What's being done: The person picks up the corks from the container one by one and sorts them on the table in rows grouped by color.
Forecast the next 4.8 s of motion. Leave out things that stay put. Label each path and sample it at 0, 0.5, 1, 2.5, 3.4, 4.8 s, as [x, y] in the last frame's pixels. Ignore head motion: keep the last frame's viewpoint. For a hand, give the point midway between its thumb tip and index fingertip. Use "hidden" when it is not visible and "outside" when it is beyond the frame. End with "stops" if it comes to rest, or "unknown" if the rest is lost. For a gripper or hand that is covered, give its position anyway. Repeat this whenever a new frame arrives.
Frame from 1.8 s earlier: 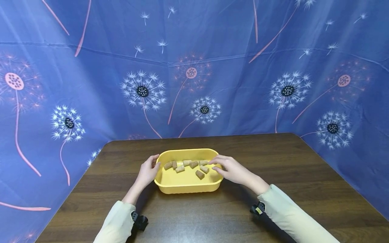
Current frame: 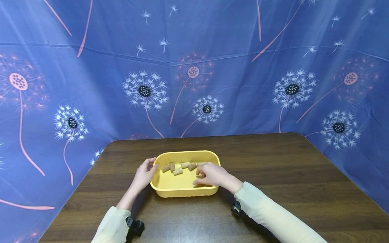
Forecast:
brown cork: [200, 176] [201, 175] hidden [194, 178] [199, 166] [230, 157]
right hand: [199, 182] [198, 179] [201, 187] [197, 180] [202, 169] [235, 159]

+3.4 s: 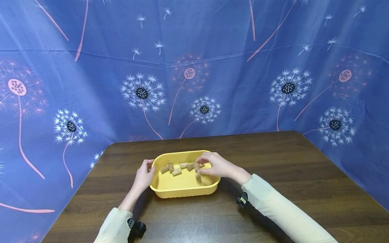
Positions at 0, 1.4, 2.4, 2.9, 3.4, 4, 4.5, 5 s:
brown cork: [197, 166] [228, 157] [226, 162] stops
right hand: [200, 169] [233, 159] [232, 164] [231, 164] [231, 163] [233, 162] [232, 156] [219, 154]

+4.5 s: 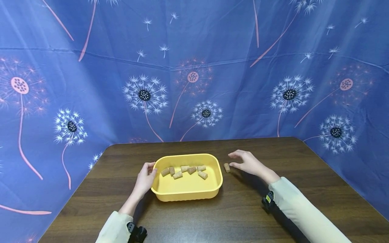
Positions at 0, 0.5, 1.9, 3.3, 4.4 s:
right hand: [233, 161] [221, 158] [193, 165] [195, 173] [195, 179]

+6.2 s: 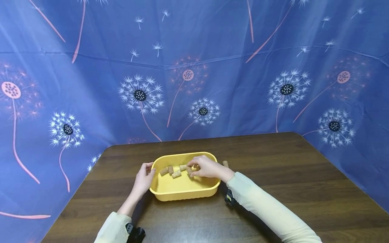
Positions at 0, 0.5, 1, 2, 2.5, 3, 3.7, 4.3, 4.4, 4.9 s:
brown cork: [190, 171] [191, 169] [195, 167] [209, 160] [219, 158] [228, 158] [234, 162] stops
right hand: [192, 173] [193, 171] [197, 169] [212, 162] [223, 159] [232, 159] [238, 163] [240, 164] stops

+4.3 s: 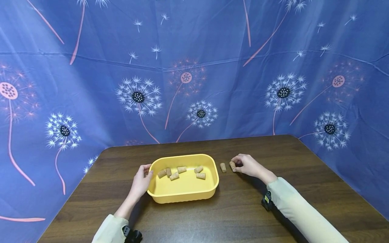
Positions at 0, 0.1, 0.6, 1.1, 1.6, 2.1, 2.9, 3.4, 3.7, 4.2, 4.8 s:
right hand: [237, 167] [237, 167] [238, 168] [238, 167] [239, 164] [233, 161] [218, 161] [205, 164] [195, 167] [180, 170] [173, 173]

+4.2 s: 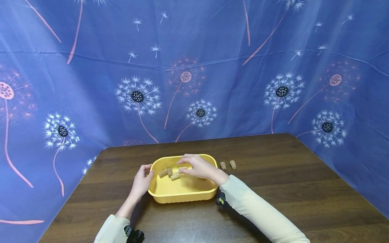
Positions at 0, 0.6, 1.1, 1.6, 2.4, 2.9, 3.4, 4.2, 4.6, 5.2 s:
brown cork: [170, 171] [170, 171] [169, 172] [170, 172] [171, 176] [174, 178] [174, 179] [175, 179] [179, 174] [184, 171]
right hand: [181, 169] [174, 173] [173, 174] [172, 177] [173, 183] [175, 183] [177, 184] [178, 182] [181, 177] [185, 174]

